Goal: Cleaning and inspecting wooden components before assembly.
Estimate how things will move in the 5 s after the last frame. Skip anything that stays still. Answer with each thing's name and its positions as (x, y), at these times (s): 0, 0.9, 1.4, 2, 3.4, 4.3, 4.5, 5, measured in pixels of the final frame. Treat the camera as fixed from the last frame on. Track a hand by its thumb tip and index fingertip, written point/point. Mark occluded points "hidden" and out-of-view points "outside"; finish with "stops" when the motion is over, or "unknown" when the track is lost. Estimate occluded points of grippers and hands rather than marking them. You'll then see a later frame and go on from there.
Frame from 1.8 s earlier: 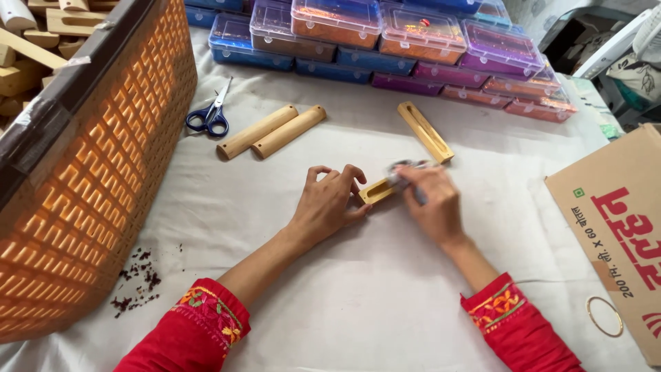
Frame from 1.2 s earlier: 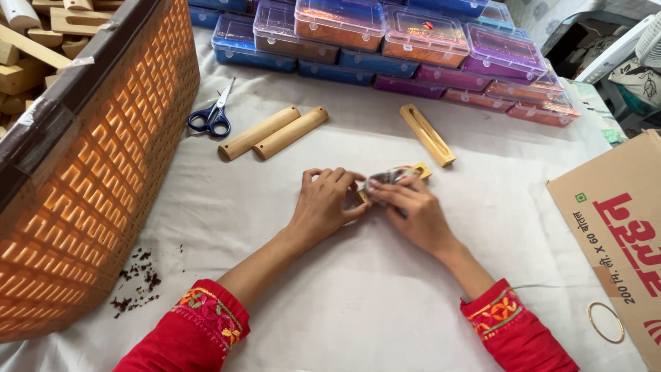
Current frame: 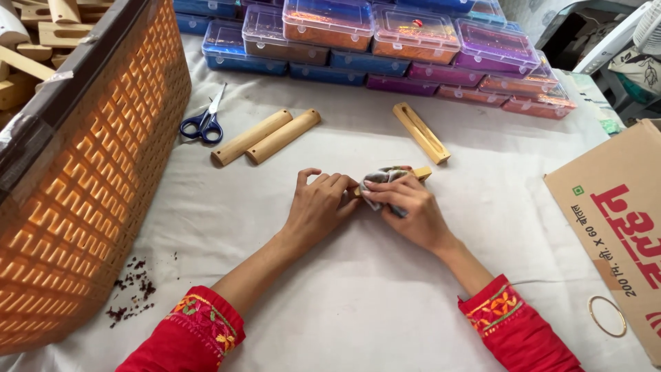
slotted wooden block: (393, 183) (393, 182) (392, 178) (388, 179) (389, 187) (350, 153) (345, 151) (340, 146)
slotted wooden block: (421, 133) (421, 133) (421, 133) (421, 133) (421, 133) (422, 133) (423, 134) (415, 150)
crumpled patterned cloth: (384, 183) (410, 170) (425, 163) (416, 167) (400, 183) (451, 159) (451, 161) (457, 169)
left hand: (356, 197)/(351, 188) (363, 204)/(354, 183) (360, 206)/(349, 189) (365, 201)/(352, 184) (372, 213)/(370, 172) (333, 174)/(320, 154) (325, 172)/(329, 153) (340, 185)/(328, 150)
right hand: (381, 205)/(368, 192) (404, 189)/(395, 174) (420, 175)/(411, 162) (412, 184)/(400, 169) (400, 188)/(392, 180) (436, 166)/(457, 149) (439, 165)/(453, 149) (439, 168)/(445, 161)

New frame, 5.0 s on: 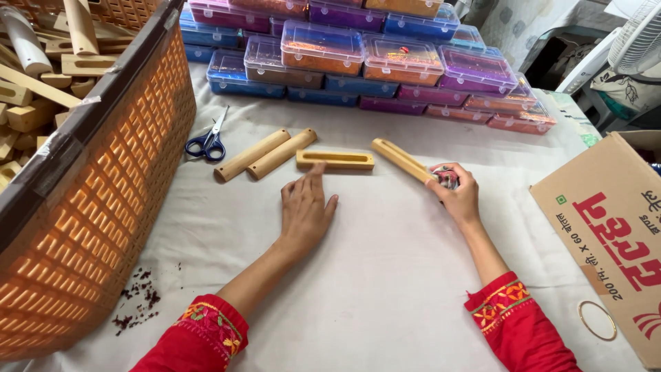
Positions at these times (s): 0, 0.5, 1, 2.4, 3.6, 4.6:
slotted wooden block: (406, 162) (404, 171) (382, 195) stops
crumpled patterned cloth: (446, 179) (442, 193) (392, 191) (411, 180) (408, 186) (417, 180)
left hand: (335, 197)/(324, 164) (352, 197)/(332, 163) (360, 221)/(355, 182) (359, 217)/(349, 187) (359, 219)/(349, 191) (359, 217)/(347, 202)
right hand: (429, 179)/(435, 172) (440, 183)/(439, 173) (395, 201)/(396, 185) (419, 194)/(407, 178) (408, 193)/(400, 184) (415, 195)/(408, 176)

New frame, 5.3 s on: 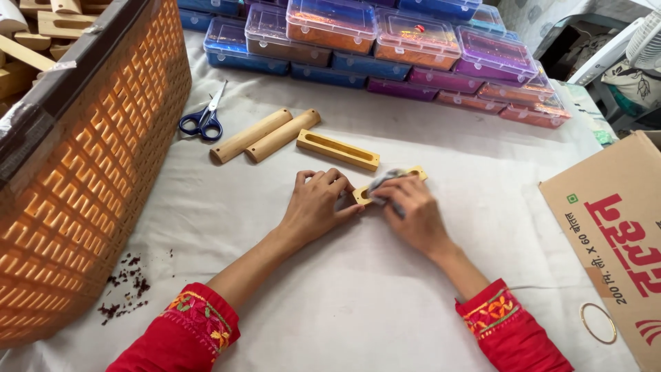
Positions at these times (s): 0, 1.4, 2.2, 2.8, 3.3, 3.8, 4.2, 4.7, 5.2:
slotted wooden block: (390, 186) (384, 183) (377, 189) (383, 182) (382, 179) (388, 193) (383, 182) stops
crumpled patterned cloth: (387, 186) (416, 169) (399, 184) (415, 170) (418, 165) (409, 180) (367, 184) (375, 185) (374, 182)
left hand: (362, 211)/(347, 196) (351, 203)/(348, 194) (355, 201)/(346, 189) (359, 207)/(353, 192) (356, 202)/(350, 187) (361, 214)/(355, 197) (360, 212)/(351, 188) stops
right hand: (386, 203)/(378, 194) (420, 185)/(408, 165) (387, 208)/(370, 189) (411, 188)/(400, 170) (421, 186)/(404, 166) (411, 191)/(404, 183) (375, 215)/(361, 197) (385, 213)/(371, 199) (386, 208)/(369, 193)

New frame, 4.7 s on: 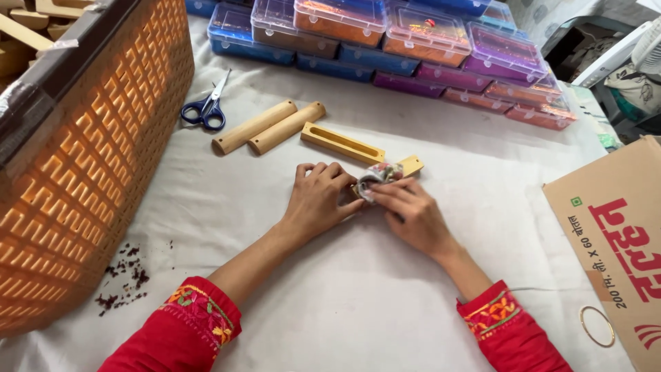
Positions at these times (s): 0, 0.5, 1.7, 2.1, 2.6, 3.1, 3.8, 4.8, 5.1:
crumpled patterned cloth: (377, 180) (376, 177) (422, 162) (396, 169) (381, 181) (375, 183) (413, 162) (417, 162) (378, 182)
left hand: (362, 203)/(350, 186) (360, 203)/(347, 189) (357, 201)/(353, 175) (356, 199)/(357, 170) (362, 207)/(363, 181) (355, 207)/(356, 175) (359, 206)/(352, 170) (358, 209)/(355, 169) (360, 213)/(347, 194)
right hand: (386, 209)/(373, 194) (387, 204)/(370, 188) (426, 179)/(417, 167) (400, 193)/(391, 178) (382, 203)/(374, 191) (383, 205)/(371, 192) (419, 181)/(410, 167) (415, 184)/(405, 171) (380, 206)/(370, 195)

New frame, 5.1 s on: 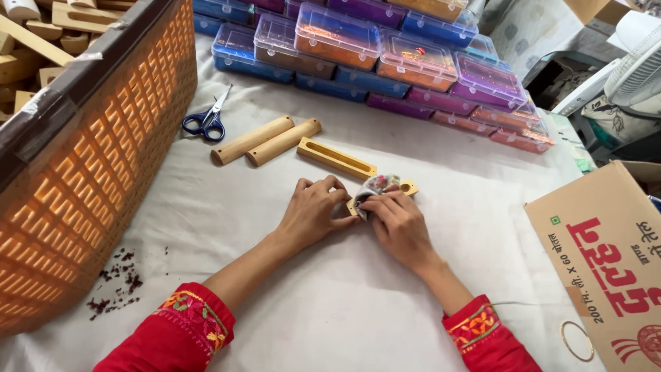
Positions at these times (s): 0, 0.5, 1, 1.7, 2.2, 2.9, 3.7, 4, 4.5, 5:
crumpled patterned cloth: (374, 192) (374, 193) (372, 193) (413, 175) (411, 181) (364, 190) (411, 176) (387, 184) (373, 194) (393, 181)
left hand: (356, 223)/(343, 204) (355, 220)/(345, 203) (353, 218)/(341, 200) (357, 220)/(344, 200) (358, 219)/(344, 199) (354, 216)/(341, 196) (358, 217)/(342, 200) (351, 208)/(342, 194) (348, 206)/(343, 191) (349, 210)/(352, 194)
right hand: (375, 215)/(366, 205) (374, 215)/(365, 205) (374, 220)/(365, 205) (415, 195)/(409, 182) (410, 195)/(407, 185) (368, 222)/(359, 204) (413, 195)/(406, 183) (386, 208)/(366, 192) (372, 219)/(354, 206) (389, 209)/(386, 181)

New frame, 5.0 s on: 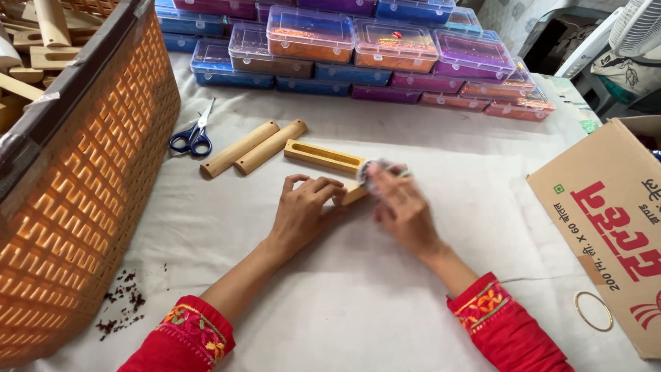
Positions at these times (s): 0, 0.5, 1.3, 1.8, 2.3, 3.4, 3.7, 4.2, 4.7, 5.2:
slotted wooden block: (324, 157) (324, 157) (324, 157) (324, 157) (324, 157) (324, 157) (325, 156) (320, 170) (351, 176) (355, 182)
slotted wooden block: (372, 186) (374, 191) (377, 185) (375, 190) (370, 190) (366, 192) (364, 192) (365, 191) (354, 198) (350, 197)
crumpled patterned cloth: (380, 174) (396, 176) (364, 190) (375, 184) (372, 186) (464, 162) stops
left hand: (341, 206)/(342, 191) (355, 221)/(345, 197) (351, 216)/(333, 201) (344, 207)/(334, 182) (338, 200)/(332, 183) (339, 205)/(332, 179) (308, 178)/(311, 148) (313, 182)/(306, 159) (324, 171)/(324, 174) (341, 210)/(329, 174)
right hand: (380, 202)/(372, 174) (390, 201)/(378, 182) (371, 217)/(347, 197) (389, 199)/(373, 178) (385, 197)/(369, 181) (468, 160)/(467, 148) (430, 162)/(446, 144) (391, 188)/(402, 161) (361, 211)/(387, 164) (380, 190)/(381, 166)

